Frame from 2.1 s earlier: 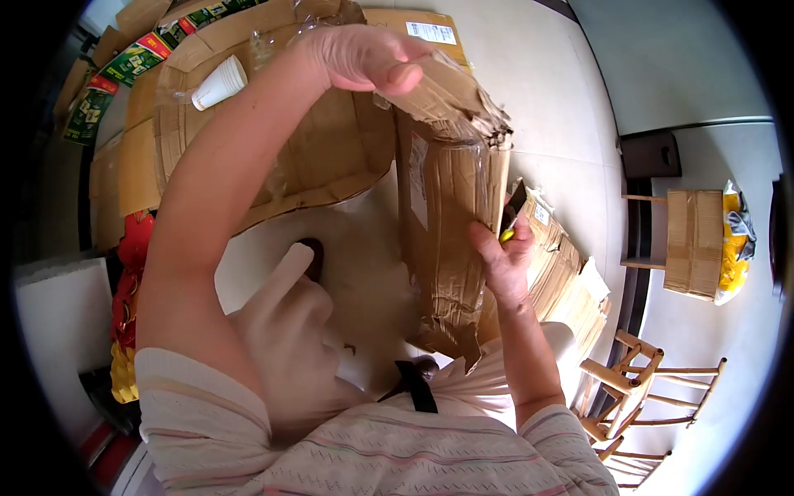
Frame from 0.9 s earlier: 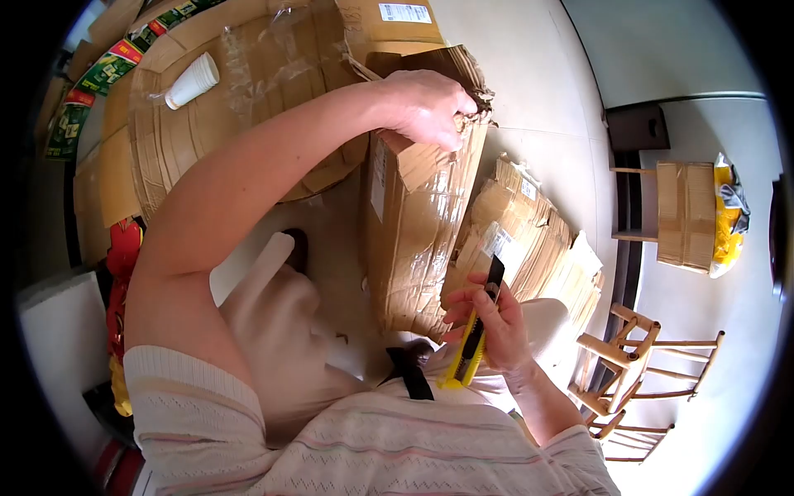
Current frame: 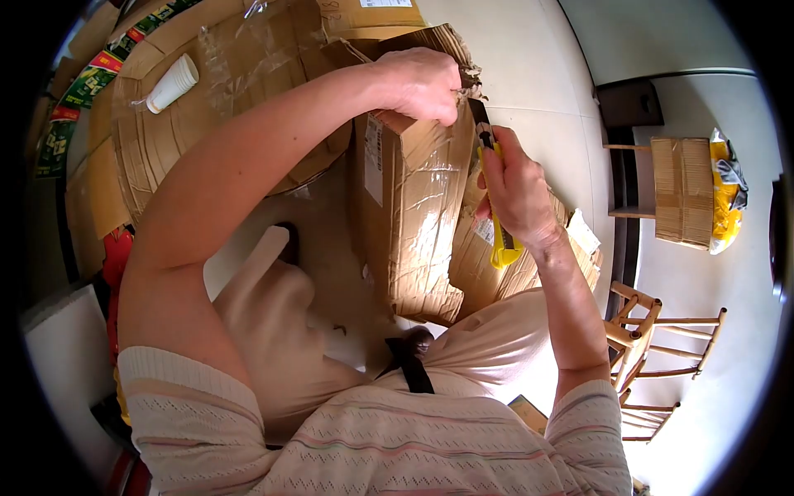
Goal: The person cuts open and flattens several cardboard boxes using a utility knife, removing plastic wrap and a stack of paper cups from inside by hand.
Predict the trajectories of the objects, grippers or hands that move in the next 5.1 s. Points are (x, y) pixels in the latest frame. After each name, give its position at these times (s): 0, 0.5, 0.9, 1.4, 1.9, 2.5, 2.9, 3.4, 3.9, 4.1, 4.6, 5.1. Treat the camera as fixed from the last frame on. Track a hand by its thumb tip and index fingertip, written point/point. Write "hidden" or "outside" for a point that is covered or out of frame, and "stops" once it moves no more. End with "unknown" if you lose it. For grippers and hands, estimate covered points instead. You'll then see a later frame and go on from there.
yellow utility knife: (495, 192) (503, 191) (519, 196) (517, 187) (513, 178) (499, 209) (502, 233) (510, 197) (500, 209) (497, 190) (491, 214) (513, 260)
left hand: (444, 118)/(427, 101) (437, 106)/(428, 92) (445, 106)/(431, 90) (448, 104)/(431, 87) (442, 102)/(432, 89) (440, 113)/(435, 106) (448, 105)/(442, 96) (443, 107)/(434, 94) (443, 102)/(439, 99) (453, 100)/(451, 97) (452, 110)/(438, 103) (426, 95)/(410, 88)
right hand: (484, 156)/(488, 146) (474, 145)/(479, 151) (502, 150)/(504, 162) (499, 139)/(498, 147) (493, 132)/(493, 138) (475, 163)/(481, 168) (478, 188)/(479, 197) (491, 150)/(489, 157) (468, 159)/(476, 174) (466, 140)/(474, 156) (462, 168)/(466, 179) (483, 221)/(487, 231)

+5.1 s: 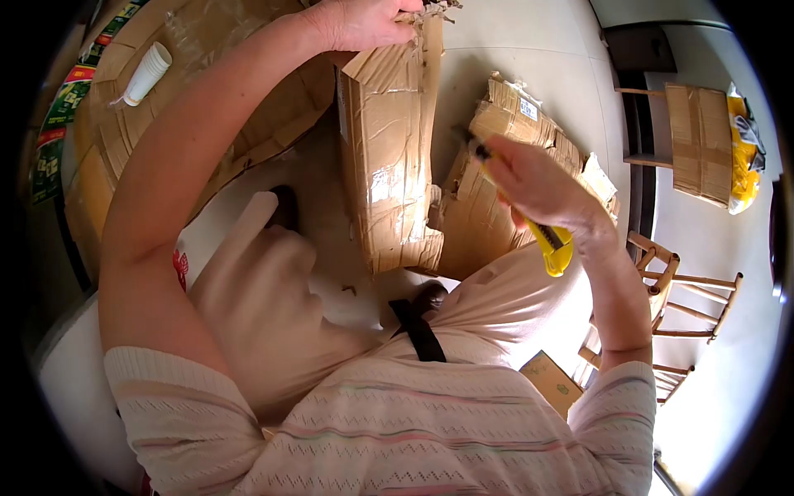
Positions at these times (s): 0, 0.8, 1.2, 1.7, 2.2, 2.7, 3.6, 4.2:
yellow utility knife: (524, 208) (483, 194) (486, 206) (479, 218) (475, 234) (499, 243) (476, 146) (499, 196)
narrow worn cardboard box with label: (388, 139) (388, 147) (395, 147) (397, 153) (391, 157) (389, 150) (408, 176) (401, 139)
left hand: (406, 29)/(386, 23) (426, 38)/(415, 38) (458, 56)/(442, 53) (456, 45)/(440, 44) (454, 59)/(437, 52) (416, 32)/(389, 25) (439, 151)/(425, 139) (422, 140)/(407, 139)
right hand: (486, 164)/(491, 175) (445, 144)/(459, 150) (450, 156)/(457, 163) (443, 165)/(450, 177) (436, 192)/(444, 199) (479, 204)/(484, 206) (463, 121)/(481, 106) (486, 156)/(488, 144)

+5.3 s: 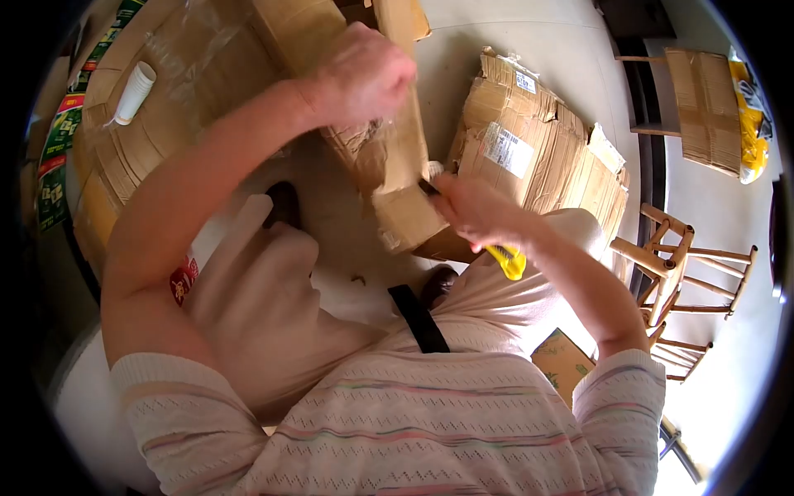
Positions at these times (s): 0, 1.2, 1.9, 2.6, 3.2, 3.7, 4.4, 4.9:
yellow utility knife: (481, 236) (680, 109) hidden (632, 317) (586, 320) (561, 210) (551, 219) (555, 214)
narrow worn cardboard box with label: (372, 118) (519, 2) (688, 27) (544, 172) (528, 176) (530, 178) (530, 176) (493, 150)
right hand: (436, 198)/(446, 209) (631, 15)/outside unknown

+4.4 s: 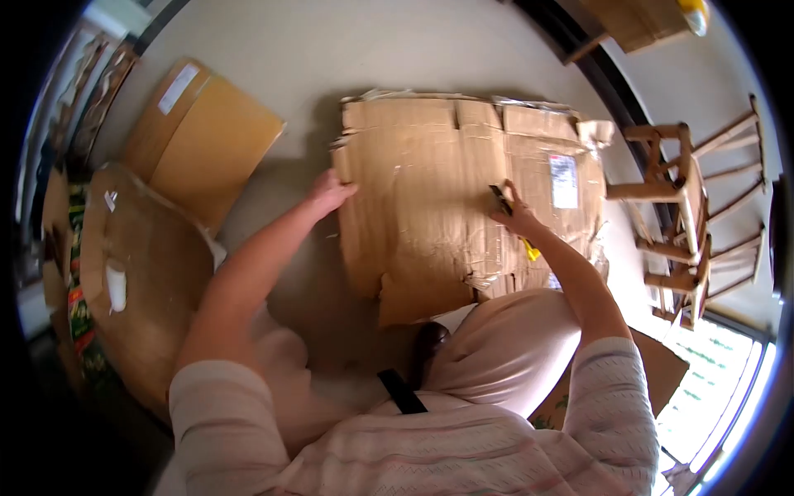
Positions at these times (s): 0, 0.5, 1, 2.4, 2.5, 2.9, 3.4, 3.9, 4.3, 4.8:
yellow utility knife: (516, 224) (519, 215) (547, 207) (249, 279) (249, 279) (246, 294) (248, 317) (246, 240) (246, 169) (263, 195)
narrow worn cardboard box with label: (465, 196) (397, 202) stops
wide shallow cardboard box: (146, 279) (146, 279) (152, 294) (169, 298) (172, 292) (171, 299) (177, 300) (159, 300) (178, 280) (185, 296)
stack of white paper cups: (117, 288) (117, 288) (117, 288) (117, 288) (117, 288) (117, 288) (117, 288) (117, 288) (149, 285) (161, 306)
clear plastic tape: (116, 251) (116, 251) (116, 251) (172, 266) (174, 263) (176, 268) (183, 262) (155, 268) (147, 292) (148, 243)
left hand: (358, 186)/(348, 185) (211, 190)/(209, 197) (195, 320)/(196, 328) (198, 272)/(200, 259) (208, 276)/(212, 268) (209, 282)/(212, 284) (214, 282)/(215, 282) (196, 316)/(200, 314) (151, 356)/(148, 347) (198, 405)/(200, 398)
right hand: (490, 218)/(508, 179) (499, 213)/(513, 178) (518, 203)/(523, 194) (228, 277)/(235, 272) (228, 279)/(235, 274) (224, 293)/(232, 289) (228, 315)/(234, 316) (223, 241)/(237, 231) (225, 180)/(239, 166) (244, 198)/(251, 191)

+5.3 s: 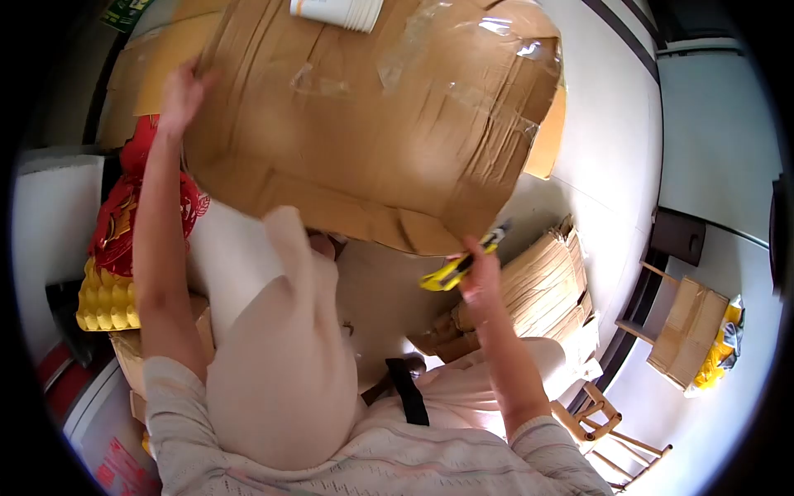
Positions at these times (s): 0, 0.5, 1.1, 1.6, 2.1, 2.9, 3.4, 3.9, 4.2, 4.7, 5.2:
yellow utility knife: (463, 263) (468, 266) (489, 218) (467, 234) (510, 204) (399, 224) (398, 218) (411, 250) (435, 243) (486, 238) (490, 246)
wide shallow cardboard box: (370, 114) (373, 90) (370, 103) (362, 107) (348, 117) (348, 117) (348, 117) (348, 117) (348, 117) (348, 117) (348, 110)
clear plastic tape: (422, 56) (422, 56) (420, 72) (413, 79) (425, 78) (399, 119) (412, 118) (441, 130) (430, 135) (399, 110) (430, 87)
left hand: (213, 72)/(202, 55) (451, 139)/(480, 132) (456, 159)/(452, 157) (428, 158)/(427, 164) (364, 134)/(392, 121) (322, 233)/(341, 208) (257, 160)/(268, 141) (405, 193)/(400, 204) (406, 173)/(403, 181) (329, 121)/(335, 121) (467, 157)/(494, 147)
right hand: (466, 236)/(470, 238) (480, 233)/(466, 234) (482, 178)/(475, 183) (451, 191)/(439, 200) (506, 170)/(499, 167) (374, 203)/(379, 212) (372, 200)/(387, 215) (385, 238)/(398, 236) (416, 225)/(422, 221) (486, 202)/(481, 209) (486, 218)/(486, 208)

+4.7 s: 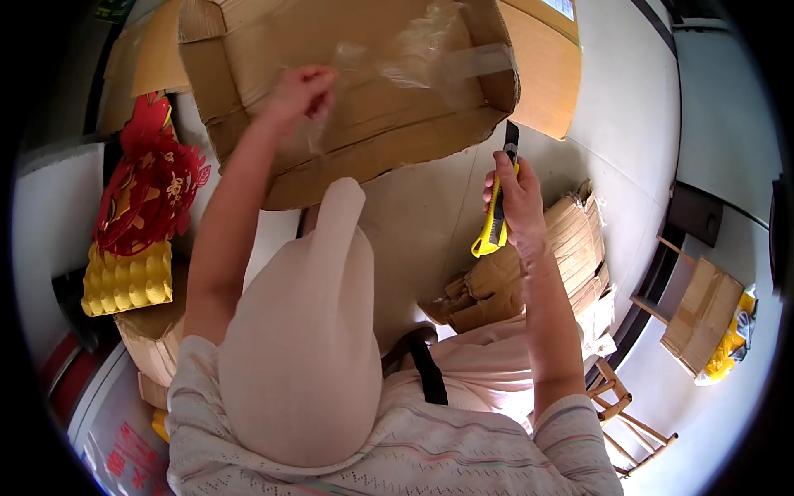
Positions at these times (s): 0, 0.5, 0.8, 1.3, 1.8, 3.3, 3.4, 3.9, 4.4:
yellow utility knife: (500, 196) (504, 204) (506, 195) (516, 179) (544, 123) (498, 243) (498, 234) (500, 226) (476, 254)
wide shallow cardboard box: (347, 74) (345, 63) (347, 70) (350, 72) (344, 75) (331, 91) (334, 89) (333, 100) (326, 100)
clear plastic tape: (403, 64) (435, 39) (435, 39) (448, 35) (462, 105) (380, 93) (386, 90) (392, 77) (392, 77)
left hand: (328, 76)/(334, 77) (478, 109)/(506, 100) (461, 107)/(488, 89) (464, 79)/(467, 73) (499, 76)/(484, 82) (450, 120)/(447, 123) (441, 110)/(436, 111) (309, 35)/(314, 24) (393, 190)/(402, 189)
right hand: (499, 156)/(494, 164) (500, 173)/(499, 163) (502, 164)/(501, 155) (509, 144)/(509, 137) (517, 81)/(522, 95) (446, 220)/(456, 229) (455, 214)/(464, 224) (469, 194)/(479, 206) (454, 218)/(455, 226)

